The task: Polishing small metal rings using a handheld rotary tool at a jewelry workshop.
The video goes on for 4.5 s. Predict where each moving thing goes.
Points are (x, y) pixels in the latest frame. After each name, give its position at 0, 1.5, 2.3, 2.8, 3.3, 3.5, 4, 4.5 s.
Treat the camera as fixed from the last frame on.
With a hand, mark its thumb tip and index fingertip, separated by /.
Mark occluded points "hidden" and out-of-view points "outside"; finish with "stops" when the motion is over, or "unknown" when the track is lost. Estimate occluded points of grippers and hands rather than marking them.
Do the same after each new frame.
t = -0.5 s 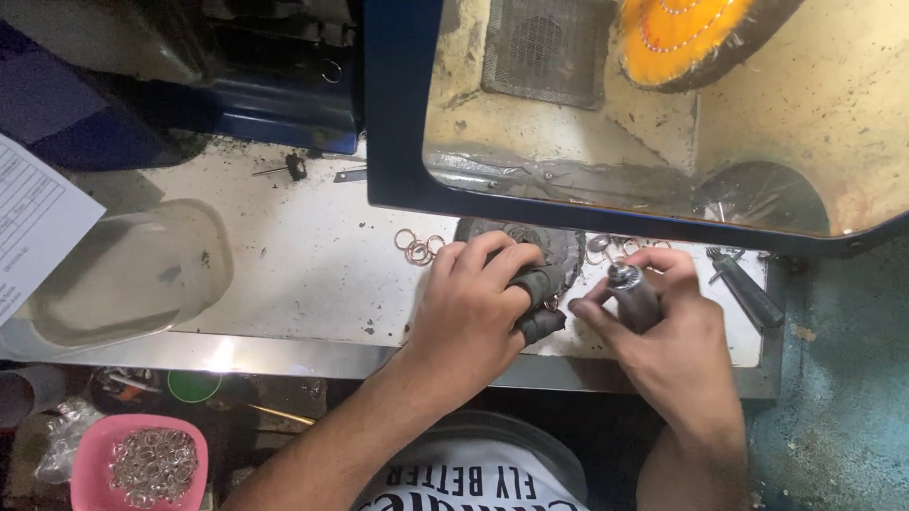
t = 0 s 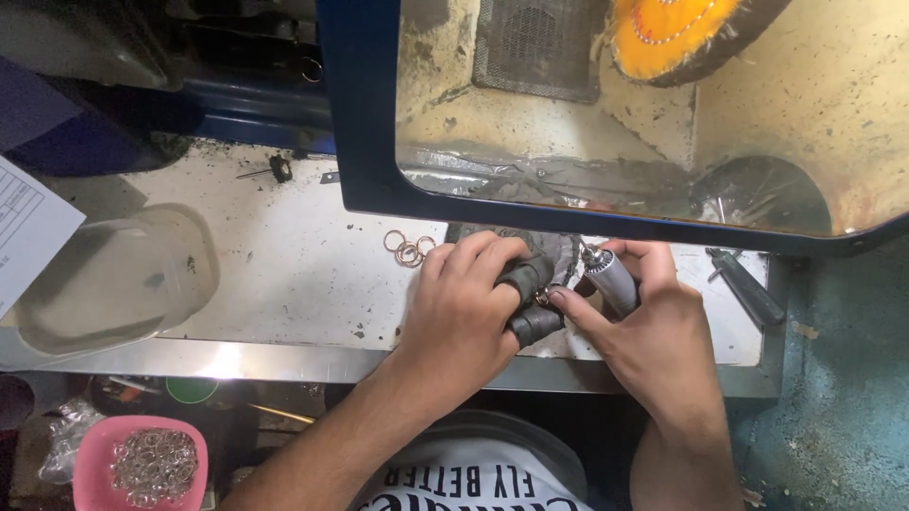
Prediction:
gray handheld rotary tool: (612, 281) (682, 281) (609, 306) stops
left hand: (493, 324)/(505, 307) (503, 323)/(512, 304) (500, 316)/(513, 315) (491, 320)/(508, 318) (518, 313)/(513, 314) (502, 317)/(509, 321) stops
right hand: (553, 297)/(609, 258) (643, 285)/(690, 264) (584, 315)/(597, 288) stops

